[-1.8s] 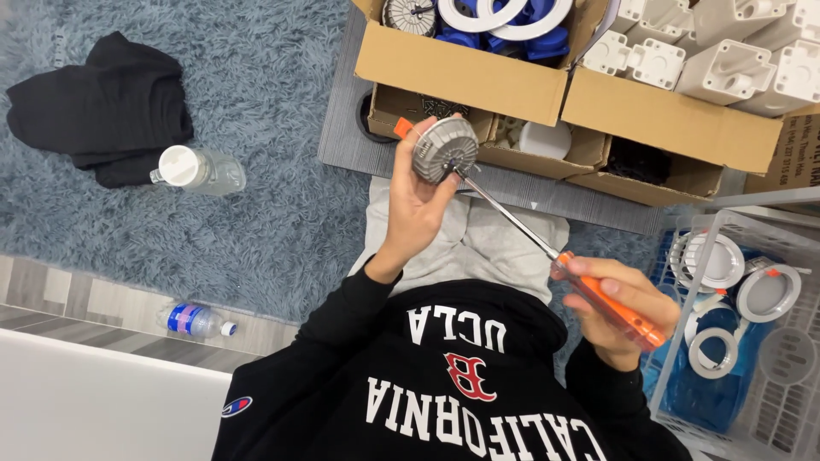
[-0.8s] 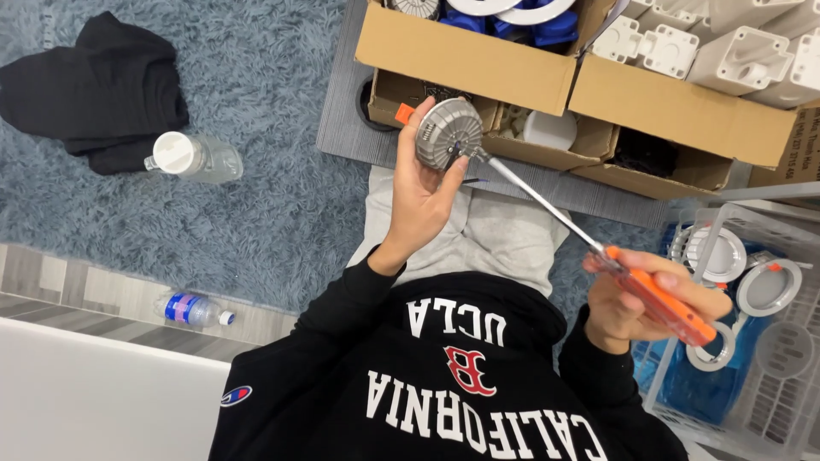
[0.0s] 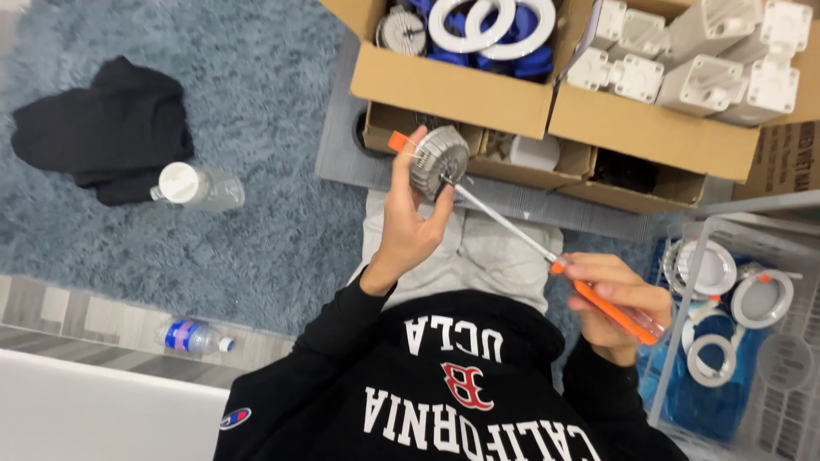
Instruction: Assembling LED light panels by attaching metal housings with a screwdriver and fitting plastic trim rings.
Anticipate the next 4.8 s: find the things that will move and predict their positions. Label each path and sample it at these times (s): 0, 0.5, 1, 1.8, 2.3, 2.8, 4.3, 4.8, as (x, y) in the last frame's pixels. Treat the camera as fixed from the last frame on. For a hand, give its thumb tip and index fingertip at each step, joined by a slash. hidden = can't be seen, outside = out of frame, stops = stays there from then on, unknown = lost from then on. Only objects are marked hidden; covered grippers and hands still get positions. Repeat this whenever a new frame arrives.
orange-handled screwdriver: (570, 274) (588, 285) (576, 247) (546, 257) (541, 263) (553, 271) (551, 278) (545, 252)
finned metal light housing: (438, 161) (449, 182) (497, 246) (499, 251) (493, 256) (498, 256) (499, 240) (494, 194)
left hand: (449, 195)/(425, 133) (455, 211)/(448, 153) (500, 276)/(515, 213) (496, 276)/(524, 231) (490, 283)/(493, 254) (488, 275)/(487, 254) (497, 259)/(493, 242) (487, 217)/(494, 174)
right hand: (575, 308)/(611, 292) (596, 308)/(638, 291) (551, 242)/(549, 224) (502, 256)/(519, 240) (497, 273)/(506, 239) (503, 266)/(514, 237) (512, 245)/(537, 251) (505, 240)/(535, 196)

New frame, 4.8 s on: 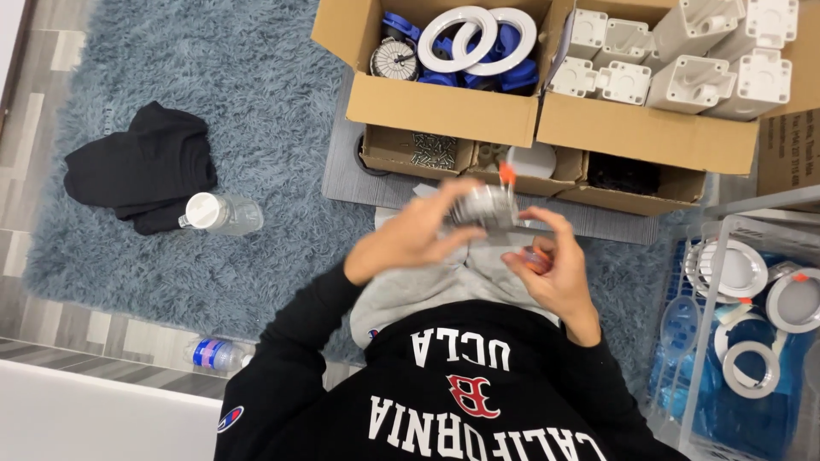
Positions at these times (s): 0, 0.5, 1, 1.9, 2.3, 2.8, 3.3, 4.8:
orange-handled screwdriver: (536, 260) (478, 270) (476, 267) (514, 279) (494, 283) stops
finned metal light housing: (484, 207) outside (406, 17) (414, 39) stops
white plastic trim ring: (733, 270) (733, 270) (733, 270) (733, 270) (733, 270) (733, 270) (722, 277) (499, 259)
left hand: (478, 229)/(480, 188) (414, 20)/outside (407, 31)/(398, 1) (494, 282)/(504, 265) (476, 275)/(485, 261) (475, 252)/(481, 244) (470, 254)/(475, 246) (508, 295)/(511, 213)
right hand: (501, 252)/(527, 207) (469, 279)/(459, 258) (466, 278)/(458, 257) (456, 286)/(455, 270) (591, 284)/(594, 278) outside (727, 288)/(746, 297) (510, 281)/(524, 234)

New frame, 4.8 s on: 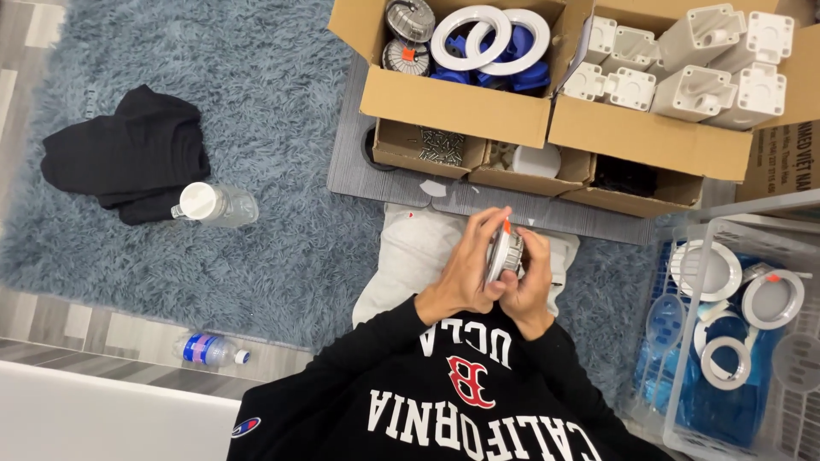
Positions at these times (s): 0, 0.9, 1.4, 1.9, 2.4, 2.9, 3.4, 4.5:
finned metal light housing: (510, 254) (524, 258) (498, 216) stops
white plastic trim ring: (496, 254) (429, 226) (429, 223) (476, 224) (463, 213) (507, 231) (504, 225) (510, 233)
white diffuser disc: hidden (430, 225) (430, 222) (488, 240) (552, 160) (537, 161) stops
left hand: (505, 289)/(508, 207) (400, 214)/(430, 186) (405, 218)/(419, 209) (462, 243)/(464, 221) (448, 225)/(455, 192) (474, 251)/(477, 218) (467, 243)/(467, 194) (470, 242)/(471, 226)
right hand: (506, 274)/(520, 228) (507, 281)/(536, 226) (502, 239)/(515, 220) (513, 257)/(534, 222) (569, 179)/(570, 173) (527, 238)/(536, 218) (544, 255)/(552, 209) (534, 245)/(545, 229)

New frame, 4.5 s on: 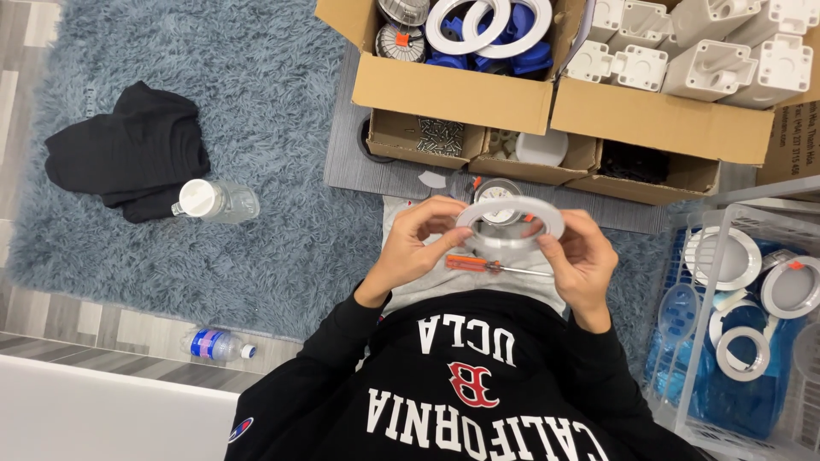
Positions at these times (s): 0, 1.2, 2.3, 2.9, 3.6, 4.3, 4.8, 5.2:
orange-handled screwdriver: (495, 266) (495, 266) (495, 270) (617, 213) (583, 201) (565, 208) (574, 197) (561, 194)
left hand: (469, 232)/(470, 216) (474, 233)/(479, 203) (465, 141)/(452, 120) (521, 238)/(478, 181) (510, 232)/(484, 188) stops
right hand: (535, 234)/(547, 218) (551, 234)/(562, 222) (493, 280)/(491, 260) (633, 215)/(686, 205) (578, 203)/(646, 187) (556, 217)/(611, 199) (565, 203)/(633, 183) (561, 202)/(607, 185)

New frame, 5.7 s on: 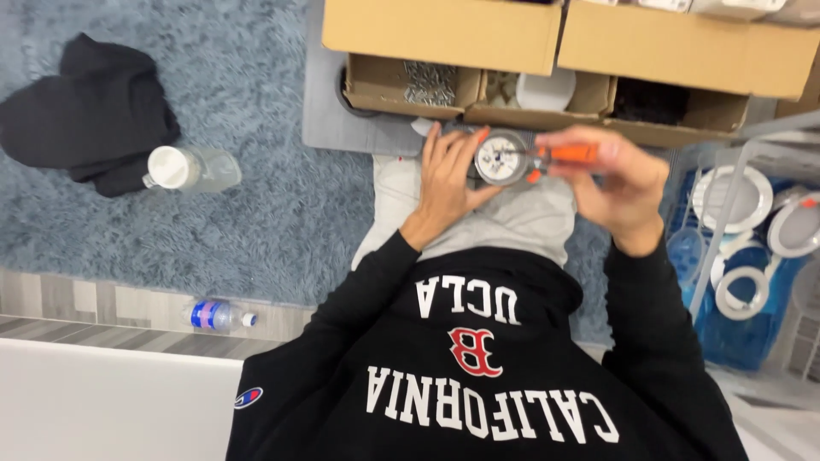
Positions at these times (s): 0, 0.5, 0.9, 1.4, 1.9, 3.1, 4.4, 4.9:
orange-handled screwdriver: (553, 152) (674, 219) (588, 263) (599, 229) (597, 203) (587, 201) (633, 254) (643, 238)
finned metal light housing: (501, 158) (516, 200) (518, 209) (533, 199) (527, 175) (501, 167) (450, 147) (452, 159)
left hand: (505, 180)/(483, 130) (516, 234)/(504, 140) (523, 248)/(511, 149) (524, 253)/(508, 181) (505, 195)/(467, 177) (484, 193)/(478, 135) (455, 183)/(420, 140) (461, 190)/(429, 156)
right hand: (553, 168)/(585, 145) (670, 232)/(711, 148) (535, 260)/(547, 229) (547, 217)/(573, 185) (541, 189)/(583, 189) (560, 198)/(564, 160) (634, 294)/(683, 262) (649, 269)/(698, 243)

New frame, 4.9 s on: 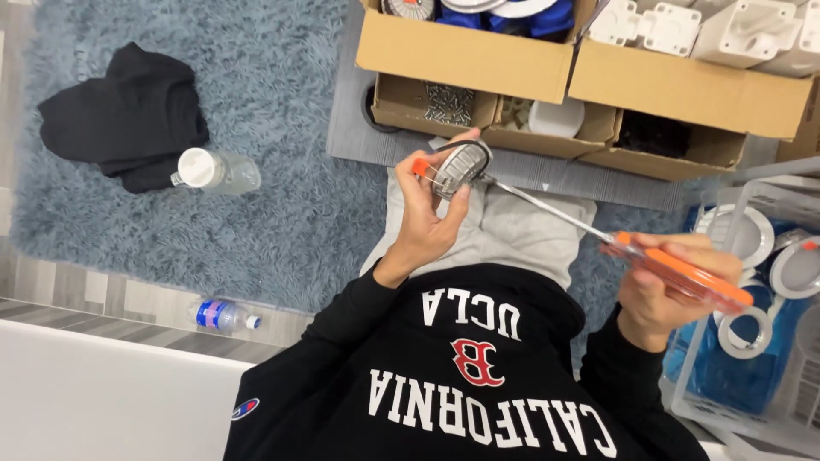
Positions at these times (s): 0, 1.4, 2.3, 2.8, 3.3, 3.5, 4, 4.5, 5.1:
orange-handled screwdriver: (630, 247) (556, 237) (481, 248) (517, 243) (517, 243) (517, 243) (517, 243) (517, 243) hidden
finned metal light housing: (460, 169) (505, 208) (428, 65) outside outside outside outside outside hidden
round white LED downlight: (798, 270) (798, 270) (798, 270) (798, 270) (798, 270) (799, 273) (802, 279) outside (556, 220)
left hand: (467, 194)/(441, 159) (498, 210)/(481, 185) unknown
right hand: (634, 273)/(678, 251) (524, 224)/(546, 217) (486, 258)/(484, 239) (723, 235)/(723, 234) (749, 256)/(757, 264) (797, 270)/(771, 278) (813, 276)/(798, 276) outside (543, 225)/(554, 188)

